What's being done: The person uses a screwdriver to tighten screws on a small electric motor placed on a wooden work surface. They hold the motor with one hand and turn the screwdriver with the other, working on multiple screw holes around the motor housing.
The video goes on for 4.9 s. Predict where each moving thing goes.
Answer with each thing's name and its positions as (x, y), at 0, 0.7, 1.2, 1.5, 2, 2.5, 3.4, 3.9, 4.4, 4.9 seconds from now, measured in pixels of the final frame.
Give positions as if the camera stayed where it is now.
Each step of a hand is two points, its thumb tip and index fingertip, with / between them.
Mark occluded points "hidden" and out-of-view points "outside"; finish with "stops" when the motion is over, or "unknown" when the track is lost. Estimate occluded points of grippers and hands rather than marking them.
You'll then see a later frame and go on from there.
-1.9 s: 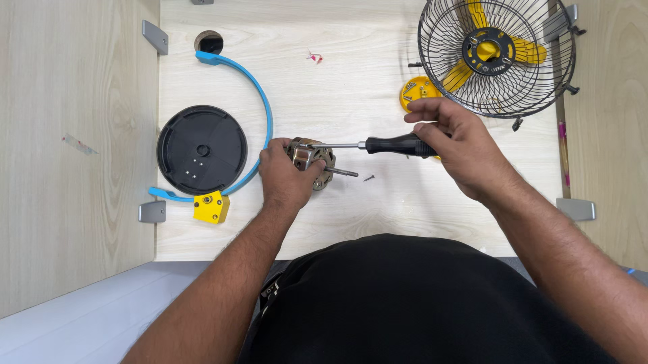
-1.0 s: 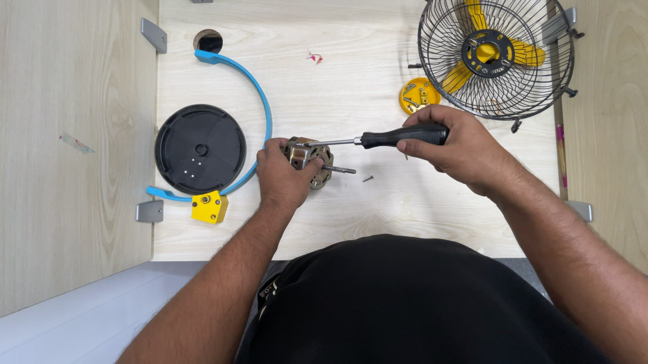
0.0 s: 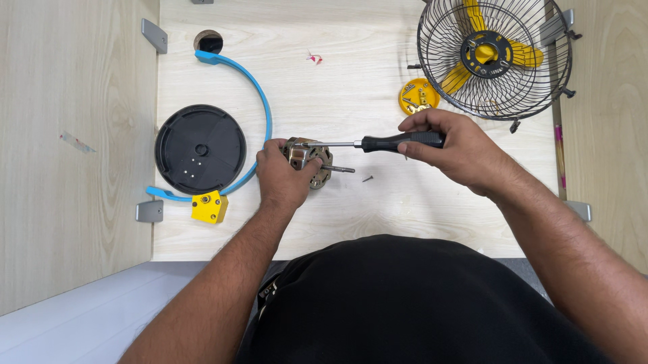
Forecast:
black-handled screwdriver: (373, 144) (371, 147) (370, 148) (372, 145) (371, 148) (371, 150) (371, 155) (371, 159) (370, 146) (370, 144)
right hand: (403, 146)/(406, 133) (414, 122)/(398, 136) (403, 130)/(394, 140) (404, 144)/(407, 141) (415, 121)/(399, 139) (408, 134)/(398, 148) (391, 148)/(389, 159) (385, 156)/(393, 176) (398, 130)/(395, 132) (406, 118)/(395, 136)

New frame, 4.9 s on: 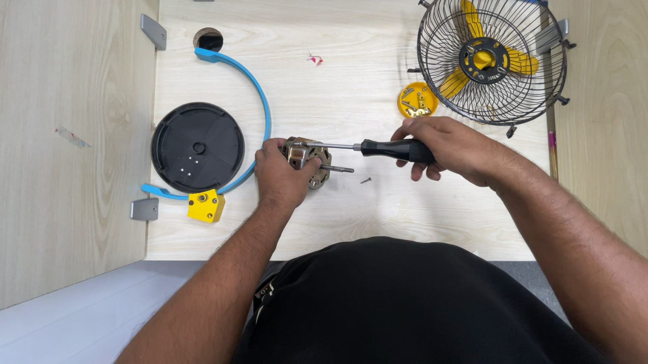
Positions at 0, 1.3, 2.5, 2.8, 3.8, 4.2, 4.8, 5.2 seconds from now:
small metal electric motor: (307, 163) (307, 162) (308, 166) (315, 173) (321, 180) (321, 180) (323, 182) (323, 186)
left hand: (318, 165)/(281, 145) (318, 166)/(283, 145) (320, 174)/(286, 148) (329, 187)/(299, 154) (335, 195)/(313, 160) (339, 195)/(314, 161) (332, 174)/(319, 163) (325, 161)/(320, 162)
right hand: (405, 123)/(393, 141) (403, 155)/(402, 137) (396, 180)/(398, 156) (373, 164)/(382, 151) (334, 168)/(338, 168) (334, 169)/(342, 171) (337, 174)/(344, 175) (341, 173)/(346, 177)

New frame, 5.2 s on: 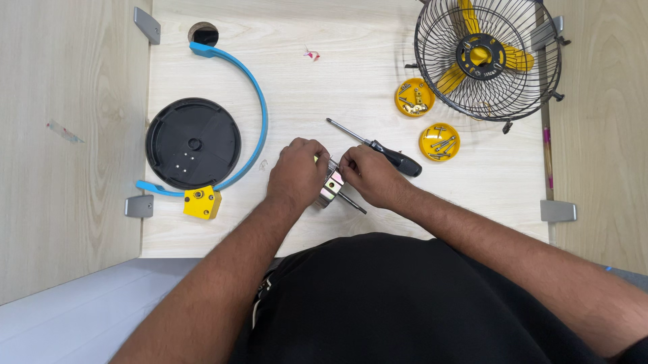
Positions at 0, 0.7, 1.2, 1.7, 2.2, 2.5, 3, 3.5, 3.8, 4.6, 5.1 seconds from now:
small metal electric motor: (324, 182) (337, 186) stops
long silver bolt: (333, 163) (349, 174) (353, 146) (355, 140) (359, 136) (362, 134) (364, 134) (360, 132) stops
left hand: (326, 156)/(321, 158) (325, 149)/(315, 154) (344, 139)/(344, 138) (345, 137)/(347, 137) (351, 138)/(351, 135) (351, 134)/(351, 134) (356, 134)/(356, 132) (353, 130)/(352, 127) (351, 131)/(350, 129) (356, 131)/(355, 126) (357, 125)/(353, 121)
right hand: (342, 169)/(347, 172) (354, 177)/(357, 176) (365, 147)/(360, 146) (365, 143)/(361, 140) (368, 136)/(364, 136) (369, 138)/(364, 134) (372, 124)/(372, 154) (368, 130)/(367, 142) (368, 138)/(366, 141) (367, 136)/(364, 146) (363, 138)/(356, 152)

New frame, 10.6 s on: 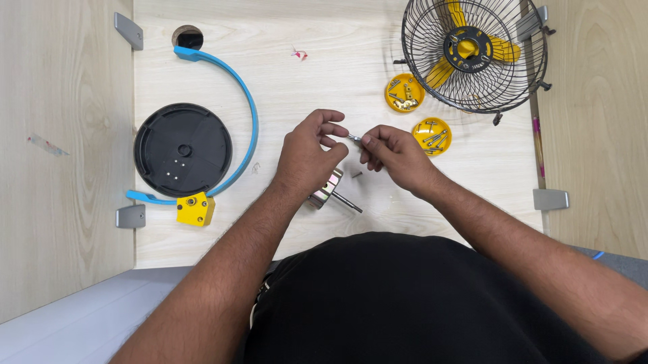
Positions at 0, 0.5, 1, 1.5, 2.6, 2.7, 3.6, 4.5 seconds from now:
small metal electric motor: (323, 186) (323, 186) (318, 171) (315, 173) (317, 163) (312, 162) (310, 155) (308, 152)
black-handled screwdriver: hidden (364, 145) (366, 143) (370, 140) (355, 112) (358, 117) (372, 169) (368, 166)
long silver bolt: (354, 139) (429, 135) hidden hidden hidden hidden hidden hidden
left hand: (342, 148)/(339, 120) (329, 149)/(315, 132) (330, 187)/(304, 147) (328, 192)/(308, 150) (326, 191)/(296, 136) (320, 194)/(292, 143) (324, 175)/(305, 135) (323, 170)/(300, 133)
right hand: (366, 139)/(363, 150) (430, 138)/(441, 134) (383, 168)/(389, 146) (386, 164)/(394, 145) (346, 138)/(350, 139) (347, 144)/(355, 144) (380, 183)/(382, 182) (379, 179)/(382, 176)

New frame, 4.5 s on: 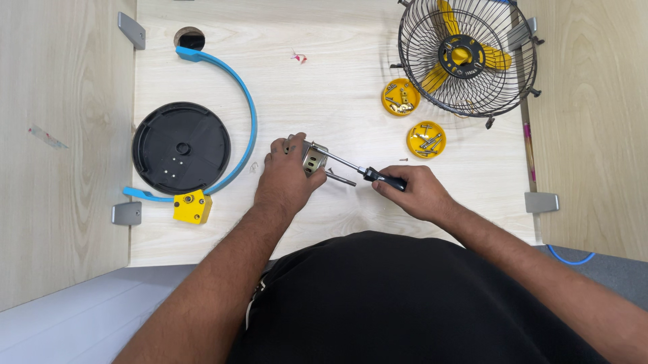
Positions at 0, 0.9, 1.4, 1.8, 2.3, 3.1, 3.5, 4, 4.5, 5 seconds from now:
black-handled screwdriver: (370, 174) (370, 162) (369, 158) (370, 159) (370, 162) (368, 156) (369, 151) stops
right hand: (378, 186)/(379, 183) (381, 162)/(381, 178) (379, 168)/(381, 162) (390, 157)/(383, 152) (388, 154)/(383, 178) (394, 151)/(385, 152) (393, 148)/(389, 142) (391, 146)/(393, 169) (389, 146)/(387, 151) (402, 137)/(389, 148)

